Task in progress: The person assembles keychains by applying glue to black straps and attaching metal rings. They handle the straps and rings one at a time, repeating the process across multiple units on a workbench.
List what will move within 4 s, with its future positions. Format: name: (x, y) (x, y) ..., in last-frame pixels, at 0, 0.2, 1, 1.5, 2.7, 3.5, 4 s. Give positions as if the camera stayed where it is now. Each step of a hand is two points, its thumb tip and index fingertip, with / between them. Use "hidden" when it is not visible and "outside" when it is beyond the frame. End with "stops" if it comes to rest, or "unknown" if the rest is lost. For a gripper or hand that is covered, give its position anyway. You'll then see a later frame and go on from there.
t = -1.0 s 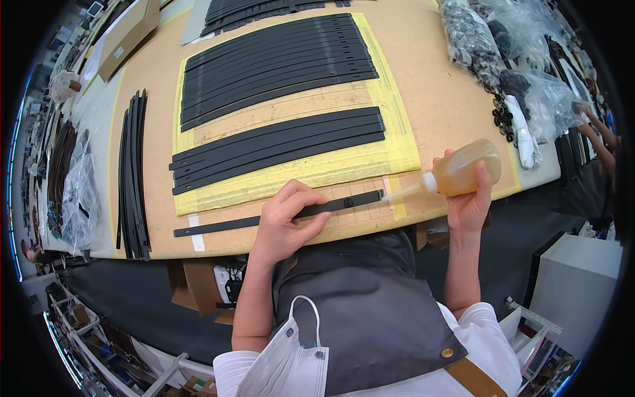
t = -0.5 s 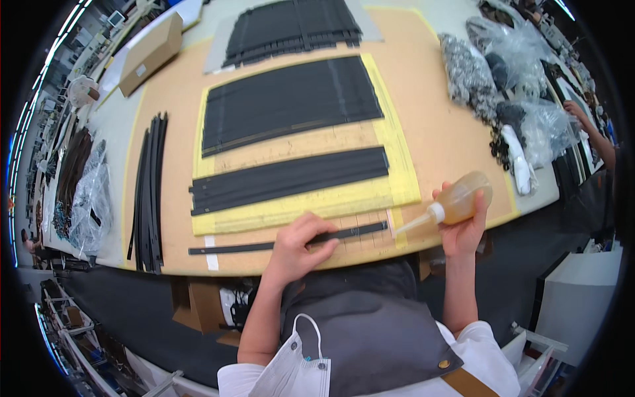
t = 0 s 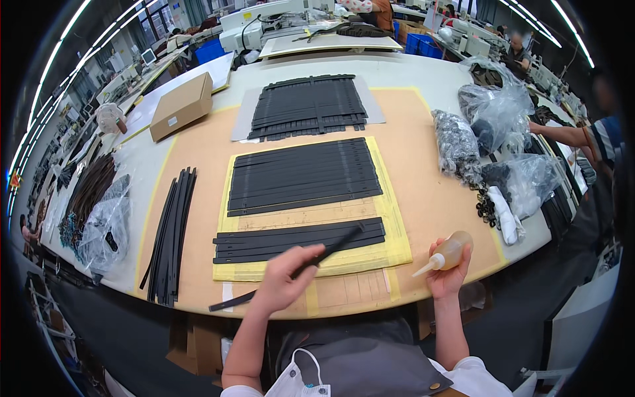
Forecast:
black strap: (293, 275) (230, 255) (283, 284) (284, 287) (289, 293) (288, 294) hidden
squeeze bottle of amber glue: (449, 252) (453, 254) (451, 253) (452, 254) (405, 265) stops
left hand: (311, 266)/(315, 246) (206, 234)/(194, 205) (247, 276)/(250, 266) (262, 280)/(272, 275) (279, 290)/(288, 286) (279, 290)/(288, 286) unknown
right hand: (470, 246)/(452, 238) (473, 249)/(455, 240) (473, 249)/(454, 239) (473, 249)/(456, 239) (414, 261)/(409, 247) stops

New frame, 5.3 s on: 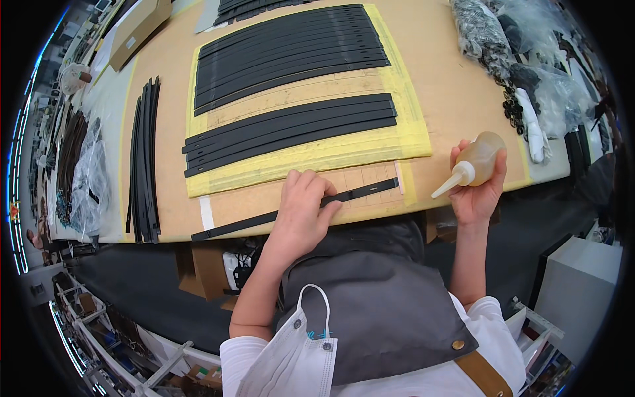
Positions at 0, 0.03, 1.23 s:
left hand: (334, 204)/(330, 195) (334, 204)/(330, 196) (323, 211)/(320, 197)
right hand: (507, 156)/(477, 138) (507, 156)/(478, 139) (486, 155)/(467, 138)

